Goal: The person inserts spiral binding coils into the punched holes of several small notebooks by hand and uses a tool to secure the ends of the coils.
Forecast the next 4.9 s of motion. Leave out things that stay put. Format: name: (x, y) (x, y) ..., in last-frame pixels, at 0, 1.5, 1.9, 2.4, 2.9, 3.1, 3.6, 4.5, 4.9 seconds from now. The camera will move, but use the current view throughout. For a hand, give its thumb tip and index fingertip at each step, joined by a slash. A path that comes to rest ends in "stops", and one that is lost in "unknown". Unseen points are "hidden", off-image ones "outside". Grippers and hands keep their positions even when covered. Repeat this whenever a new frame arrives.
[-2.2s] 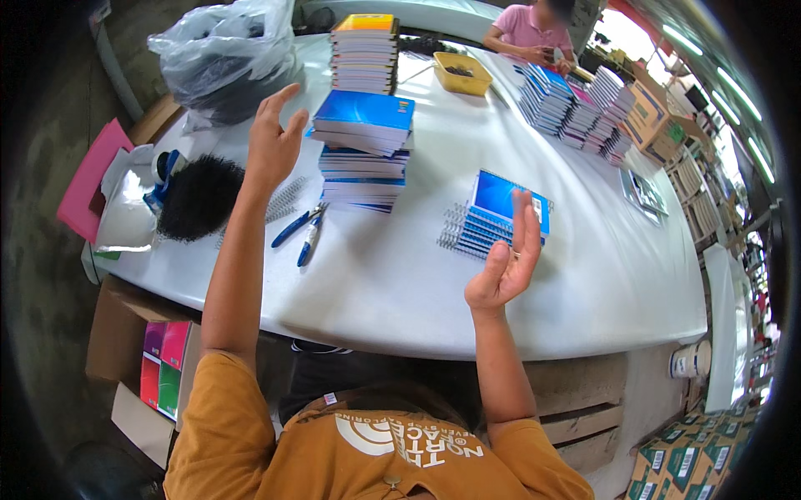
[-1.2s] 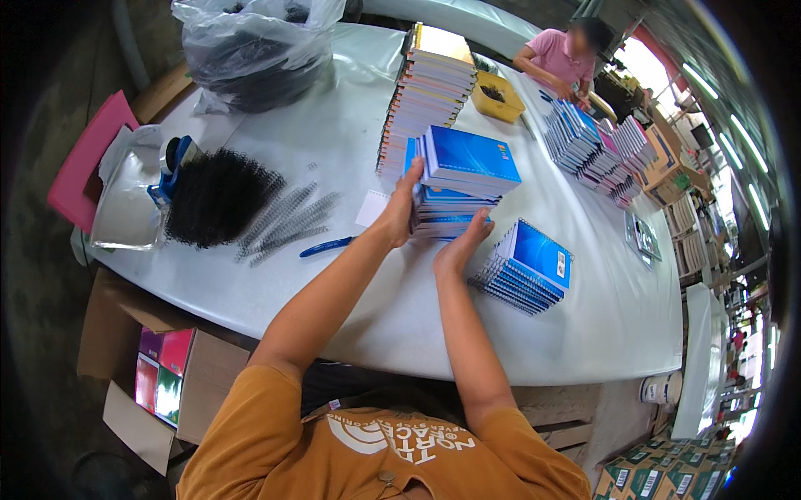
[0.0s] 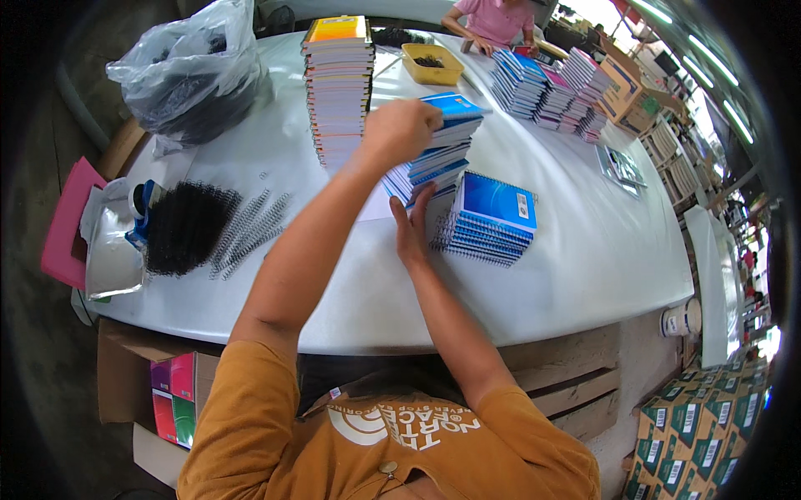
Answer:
small blue notebook: (451, 106) (336, 268) (336, 269) (341, 267) (360, 267) (365, 266) (365, 271) (353, 320) (358, 337)
black spiral coil: hidden hidden hidden hidden (295, 272) (296, 276) (283, 289) (302, 291) (298, 318)
left hand: (430, 127)/(430, 126) (248, 228)/(241, 218) (237, 207)/(234, 207) (270, 256)/(272, 263) (302, 260)/(303, 273) (308, 256)/(309, 277) (310, 245)/(308, 265) (365, 382)/(348, 329) (372, 353)/(318, 284)
right hand: (392, 198)/(430, 186) (346, 276)/(339, 260) (347, 276)/(336, 255) (352, 275)/(342, 257) (369, 269)/(362, 254) (374, 269)/(366, 253) (375, 275)/(364, 259) (371, 324)/(359, 307) (367, 338)/(349, 317)

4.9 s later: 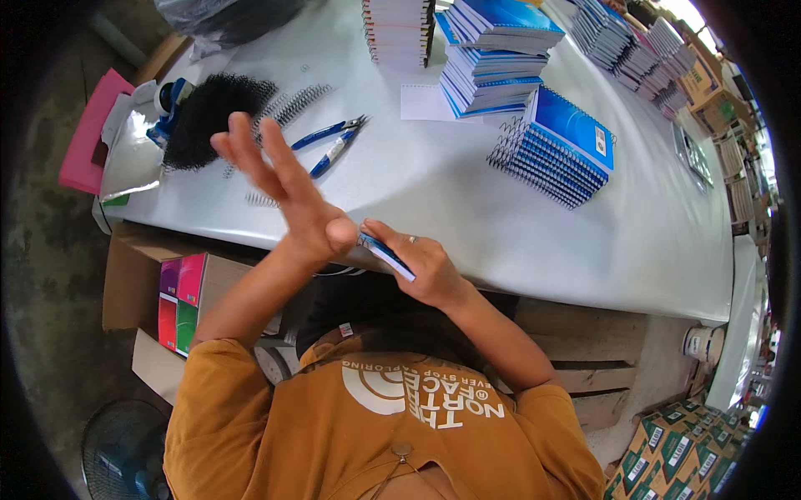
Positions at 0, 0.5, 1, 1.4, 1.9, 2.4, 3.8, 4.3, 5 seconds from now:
stack of spiral-bound blue notebooks: (557, 150) (557, 150) (557, 150) (557, 150) (557, 150) (553, 159) (568, 174) (577, 183) (577, 183)
small blue notebook: (379, 251) (405, 229) (401, 217) (408, 215) (555, 145) (575, 136) (590, 162) (596, 167) (596, 167)
small blue notebook: (516, 14) (516, 14) (516, 14) (516, 14) (516, 14) (516, 14) (516, 14) (516, 14) (515, 127)
black spiral coil: (307, 216) (361, 201) (360, 200) (367, 195) (544, 138) (560, 150) (572, 181) (586, 187) (586, 187)
left hand: (392, 274)/(337, 176) (423, 288)/(416, 227) (403, 221)/(413, 198) (421, 229)/(423, 210) (499, 138)/(504, 108) (535, 107)/(520, 111) (550, 140)/(558, 156) (426, 81)/(423, 76) (439, 169)/(452, 147)
right hand: (391, 256)/(372, 225) (399, 240)/(414, 191) (400, 229)/(394, 205) (400, 228)/(395, 207) (576, 173)/(587, 149) (611, 156)/(614, 149) (613, 196)/(609, 184) (577, 266)/(595, 232) (423, 198)/(500, 150)

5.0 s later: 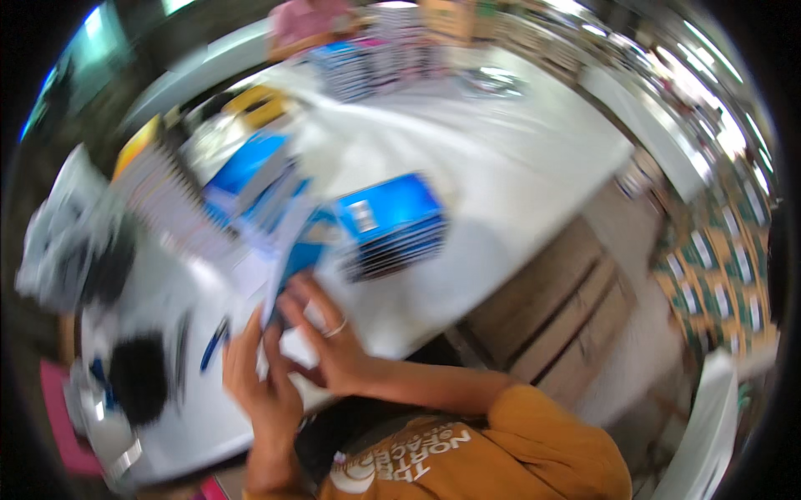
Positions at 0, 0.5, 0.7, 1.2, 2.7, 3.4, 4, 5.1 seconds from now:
small blue notebook: (293, 256) (256, 340) (257, 343) (275, 343) (277, 347) (301, 393) (284, 395) (290, 381)
black spiral coil: hidden hidden hidden (181, 343) (204, 368) (242, 398) (260, 389) (260, 393)
left hand: (267, 337)/(261, 317) (237, 354)/(229, 334) (243, 365)/(229, 346) (176, 350)/(170, 346) (267, 356)/(200, 329) (346, 428)/(281, 399) (364, 433)/(309, 401) (304, 375)/(293, 357)
right hand: (283, 354)/(286, 293) (271, 344)/(259, 333) (272, 348)/(261, 338) (281, 351)/(258, 336) (289, 344)/(274, 334) (313, 388)/(293, 381) (305, 389)/(282, 378) (301, 381)/(289, 374)

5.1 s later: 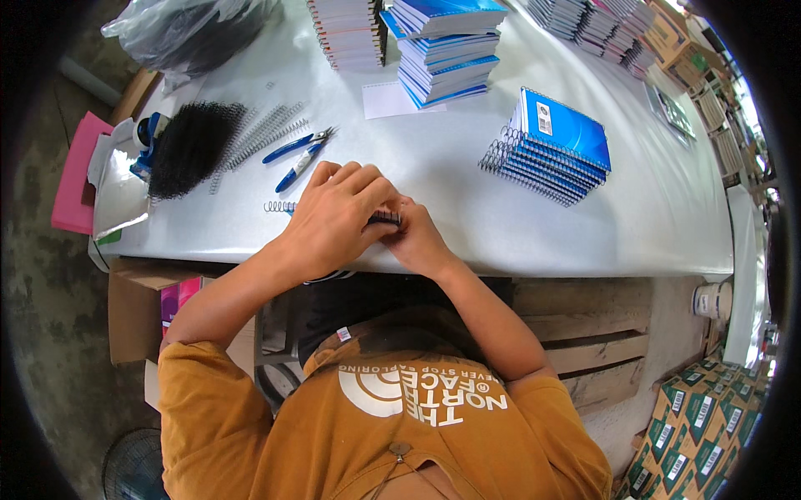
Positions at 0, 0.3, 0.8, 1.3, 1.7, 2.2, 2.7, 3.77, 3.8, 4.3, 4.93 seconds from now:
small blue notebook: (369, 220) (372, 218) (543, 138) (573, 125) (560, 127) (566, 126) stops
small blue notebook: (453, 6) (453, 6) (453, 6) (453, 6) (453, 6) (453, 6) (453, 6) (351, 149) (347, 148) (350, 162) (353, 162)
black spiral coil: (332, 211) (337, 208) (554, 112) (578, 107) stops
left hand: (390, 222)/(395, 197) (389, 226)/(399, 211) (487, 125)/(468, 40) (581, 150)/(580, 123) (528, 112)/(513, 125) (510, 103)/(510, 130) (454, 20)/outside (259, 119)/(244, 109) (244, 110)/(222, 106) (270, 137)/(265, 134) (268, 134)/(273, 149)
right hand: (371, 229)/(365, 215) (370, 229)/(363, 212) (595, 162)/(607, 135) (630, 165)/(617, 143) (601, 145)/(603, 146) (603, 162)/(598, 148) (576, 185)/(625, 176) (374, 163)/(369, 142) (373, 163)/(368, 141) (375, 170)/(364, 143) (377, 171)/(364, 148)

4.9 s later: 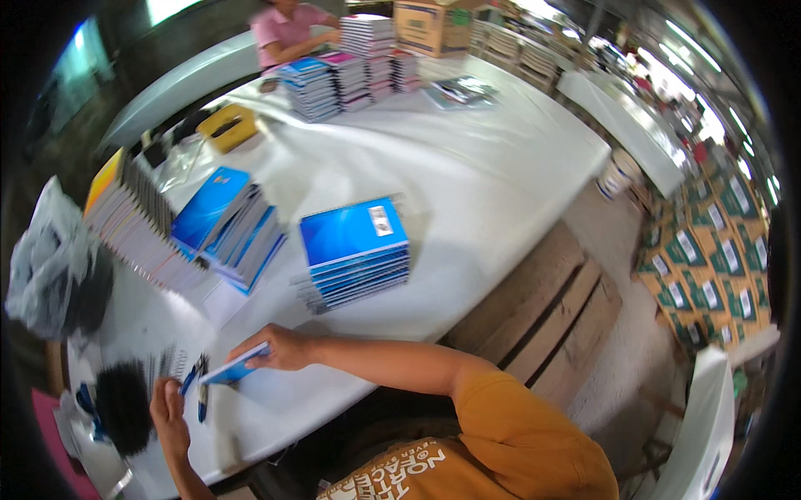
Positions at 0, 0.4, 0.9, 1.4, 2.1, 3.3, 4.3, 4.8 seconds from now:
small blue notebook: (234, 366) (244, 359) (243, 359) (243, 365) (248, 413) (247, 405) stops
black spiral coil: (175, 381) (190, 405) (194, 406) (174, 408) (182, 430) (195, 428) (196, 431) (186, 433)
left hand: (165, 384)/(176, 392) (184, 385)/(195, 393) (193, 388)/(205, 401) (186, 382)/(191, 387) (261, 421)/(186, 406) (223, 423)/(205, 402) (228, 418)/(217, 412) (223, 414)/(216, 406)
right hand: (250, 370)/(229, 359) (253, 358)/(239, 345) (252, 356)/(239, 346) (255, 363)/(241, 355) (259, 404)/(241, 396) stops

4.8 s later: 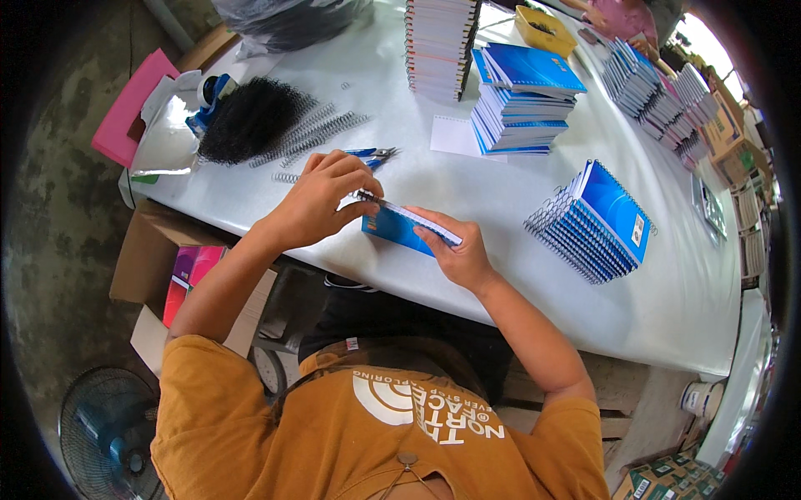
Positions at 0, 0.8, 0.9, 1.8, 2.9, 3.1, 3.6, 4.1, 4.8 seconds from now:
small blue notebook: (407, 227) (410, 219) (410, 234) (405, 219) (629, 193) (620, 215) stops
small blue notebook: (536, 67) (536, 67) (536, 67) (536, 67) (536, 67) (536, 67) (536, 67) (475, 201) (416, 195)
black spiral coil: (325, 186) (382, 193) (359, 198) (398, 200) (629, 193) (631, 199) (623, 194) stops
left hand: (373, 208)/(375, 196) (418, 311)/(412, 225) (421, 271)/(407, 192) (435, 269)/(435, 216) (609, 171)/(623, 156) (591, 213)/(597, 193) (576, 110)/(567, 72) (420, 172)/(429, 136) (333, 121)/(325, 115)
right hand: (416, 232)/(408, 212) (422, 232)/(418, 208) (413, 237)/(407, 210) (424, 231)/(452, 172) (664, 234)/(669, 218) (653, 250)/(654, 230) (646, 264)/(677, 271) (495, 225)/(510, 200) (438, 200)/(431, 176)

